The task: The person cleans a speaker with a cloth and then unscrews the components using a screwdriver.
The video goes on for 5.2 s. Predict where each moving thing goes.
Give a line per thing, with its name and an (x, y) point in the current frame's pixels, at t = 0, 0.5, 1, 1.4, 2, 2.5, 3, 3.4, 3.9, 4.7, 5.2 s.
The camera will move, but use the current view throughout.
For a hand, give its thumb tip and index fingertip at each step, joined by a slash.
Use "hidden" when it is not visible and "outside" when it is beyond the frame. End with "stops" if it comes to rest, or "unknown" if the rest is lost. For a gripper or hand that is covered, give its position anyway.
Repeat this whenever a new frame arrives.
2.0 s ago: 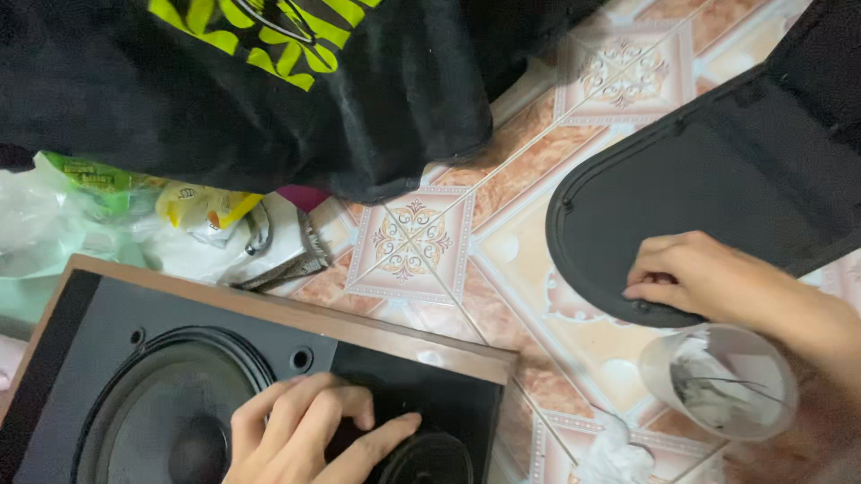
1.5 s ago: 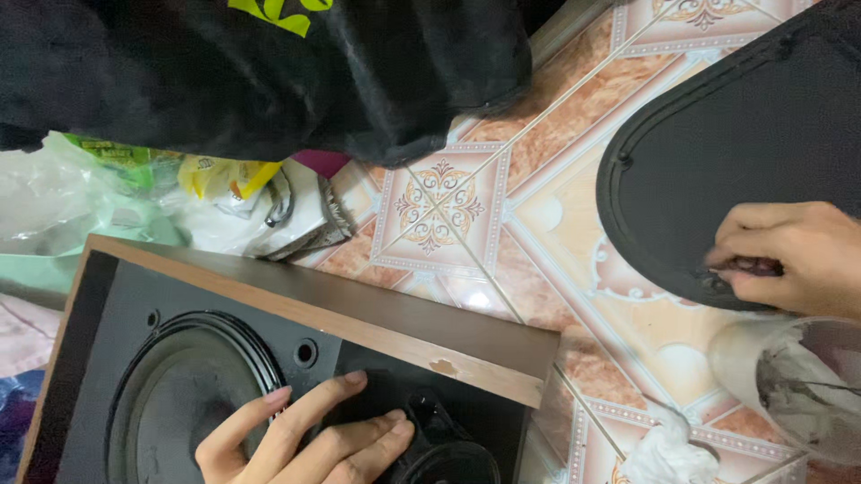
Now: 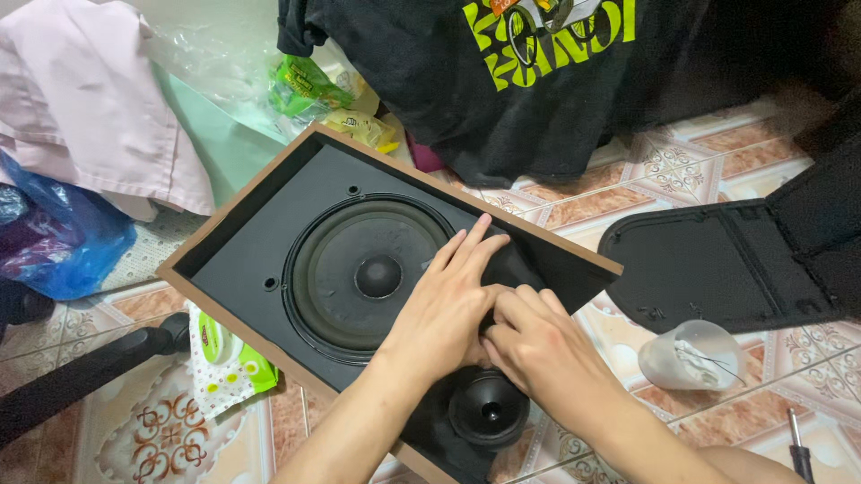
black-handled screwdriver: (799, 450) (799, 450) (800, 450) outside (565, 367) (560, 362) (559, 361) (555, 357) stops
left hand: (474, 341)/(492, 311) (494, 358)/(516, 297) (500, 378)/(523, 296) (500, 372)/(521, 291) stops
right hand: (481, 336)/(507, 354) (504, 352)/(492, 317) (777, 480)/(815, 450) outside (573, 391)/(562, 357) (564, 381)/(558, 351) (564, 376)/(557, 348) (565, 375)/(558, 347) (563, 363)/(560, 350) (569, 371)/(565, 329) (576, 373)/(561, 347)

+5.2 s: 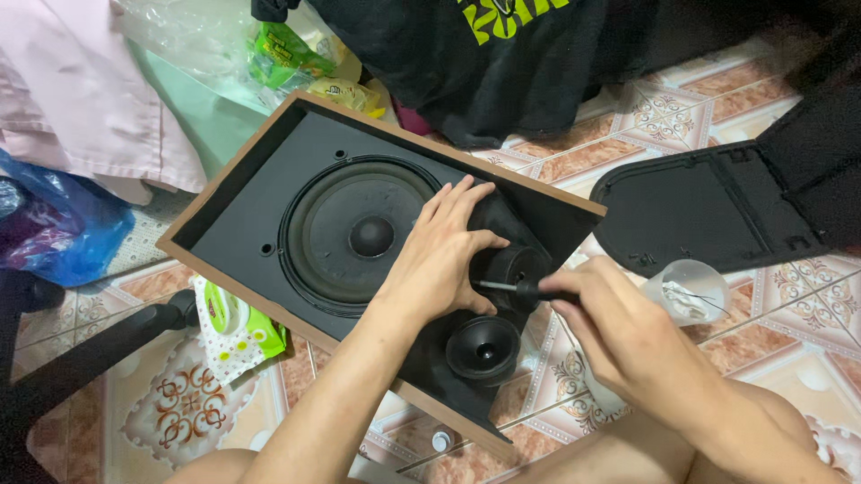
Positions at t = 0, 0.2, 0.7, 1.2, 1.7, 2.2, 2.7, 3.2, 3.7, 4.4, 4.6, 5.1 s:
black-handled screwdriver: (531, 290) (535, 296) (536, 296) (525, 292) (532, 290) (519, 290) stops
right hand: (558, 310)/(544, 288) (558, 290)/(546, 268) (544, 318)/(547, 295) (571, 307)/(520, 280) (514, 312)/(533, 289) (516, 274)/(534, 322) (518, 290)/(519, 298) (513, 292)/(519, 304) (512, 283)/(522, 301) (556, 299)/(528, 274) (524, 295)/(544, 315) (541, 301)/(552, 291)

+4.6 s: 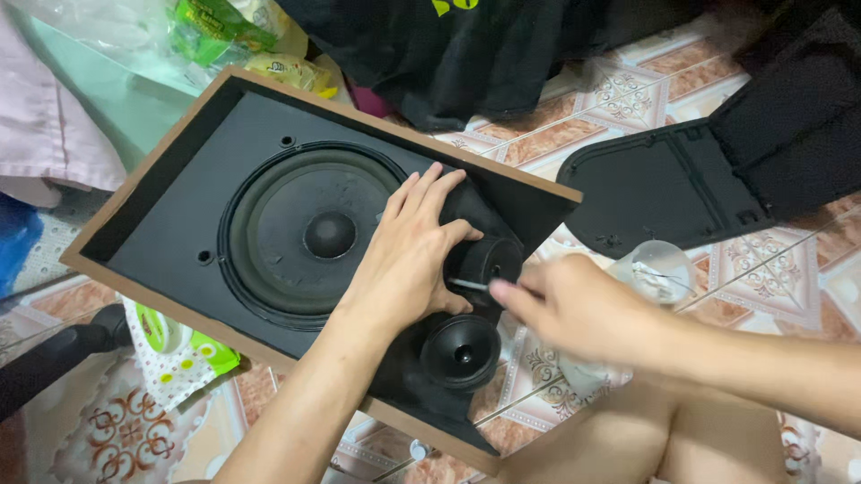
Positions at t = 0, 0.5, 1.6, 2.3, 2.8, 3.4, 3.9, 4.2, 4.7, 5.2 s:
black-handled screwdriver: (495, 289) (496, 288) (491, 290) (491, 289) (756, 168) (583, 232) (603, 215) (718, 206) (658, 327) (516, 287)
left hand: (461, 316)/(473, 242) (461, 316)/(473, 240) (460, 317)/(473, 240) (462, 312)/(476, 239) (475, 328)/(488, 226) (385, 187)/(393, 193) (363, 213)/(361, 215) (408, 193)/(411, 203) (455, 250)/(458, 248) (415, 427)/(417, 412)
right hand: (504, 295)/(525, 313) (522, 300)/(533, 288) (529, 294)/(523, 286) (503, 303)/(523, 303) (726, 196)/(703, 189) (590, 259)/(595, 250) (607, 232)/(616, 237) (671, 219)/(665, 220) (626, 337)/(619, 332) (494, 299)/(489, 297)

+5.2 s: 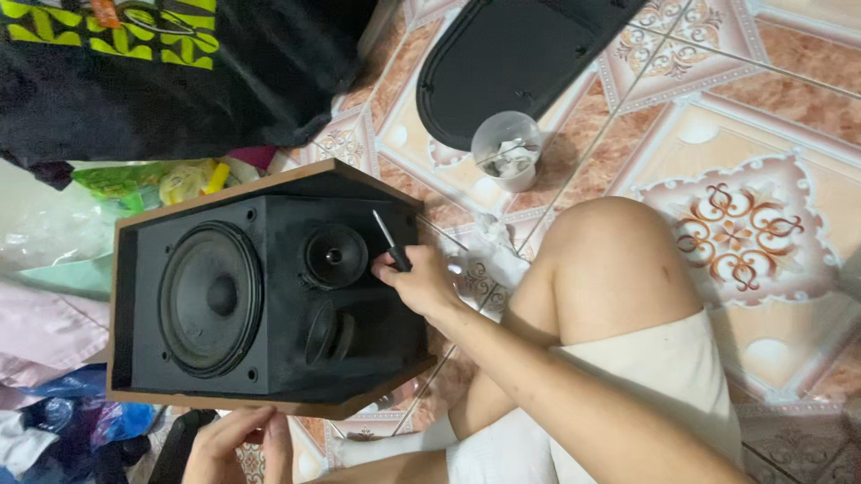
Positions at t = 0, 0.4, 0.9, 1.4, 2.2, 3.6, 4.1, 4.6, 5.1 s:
black-handled screwdriver: (393, 243) (389, 243) (393, 247) (407, 246) (391, 259) (372, 306) (376, 303) (383, 304) (416, 252)
left hand: (277, 415)/(269, 407) (421, 464)/(422, 452) (396, 331)/(407, 308) (376, 293)/(380, 273) (383, 276)/(384, 272) (383, 300)/(392, 281) (389, 297)/(394, 286) (396, 296)/(399, 285) (400, 282)/(401, 273)
right hand: (375, 267)/(374, 265) (371, 268)/(374, 264) (376, 269)/(384, 271) (387, 276)/(385, 273) (386, 281)/(387, 276) (360, 308)/(332, 266) (371, 307)/(337, 263) (379, 307)/(341, 271) (396, 274)/(399, 256)

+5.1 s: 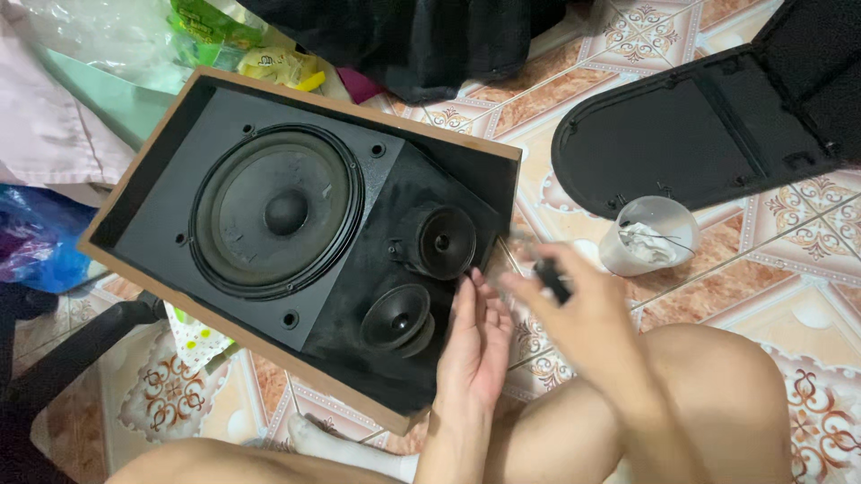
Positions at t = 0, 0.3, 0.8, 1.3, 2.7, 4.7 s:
black-handled screwdriver: (545, 270) (553, 311) (541, 309) (505, 281) (509, 275) (525, 270)
small metal screw: (468, 274) (485, 279) (475, 278) (455, 268) hidden hidden
left hand: (469, 284)/(469, 275) (485, 282)/(488, 272) (478, 284)/(483, 273) (460, 270)/(463, 264) (480, 275)/(474, 267) (490, 272)/(498, 257)
right hand: (512, 281)/(517, 263) (556, 323)/(544, 286) (545, 322)/(532, 292) (515, 297)/(500, 279) (505, 276)/(500, 256) (690, 370)/(588, 325)

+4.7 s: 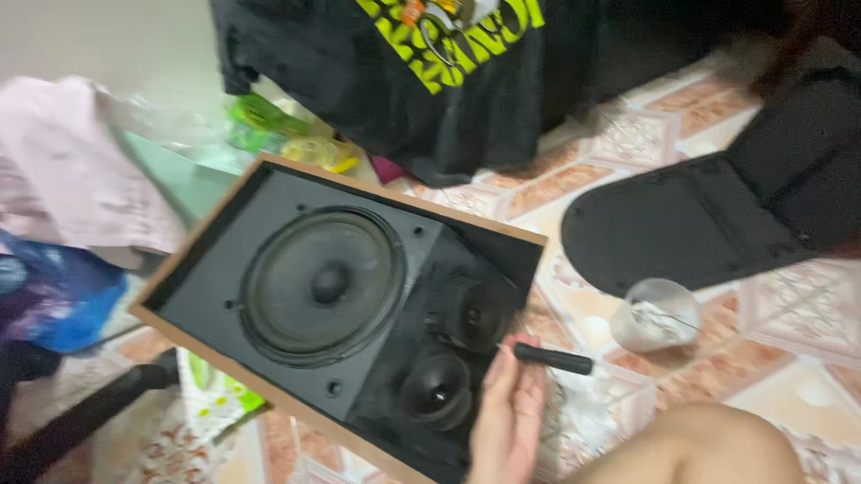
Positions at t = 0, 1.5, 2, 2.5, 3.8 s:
black-handled screwdriver: (541, 355) (514, 348) (546, 349) (523, 356) (534, 361)
left hand: (508, 356)/(514, 341) (543, 419)/(551, 398) unknown
right hand: (714, 466)/(616, 418) (508, 333)/(518, 370) (524, 351)/(541, 357) (537, 361)/(525, 353) (536, 352)/(536, 373)

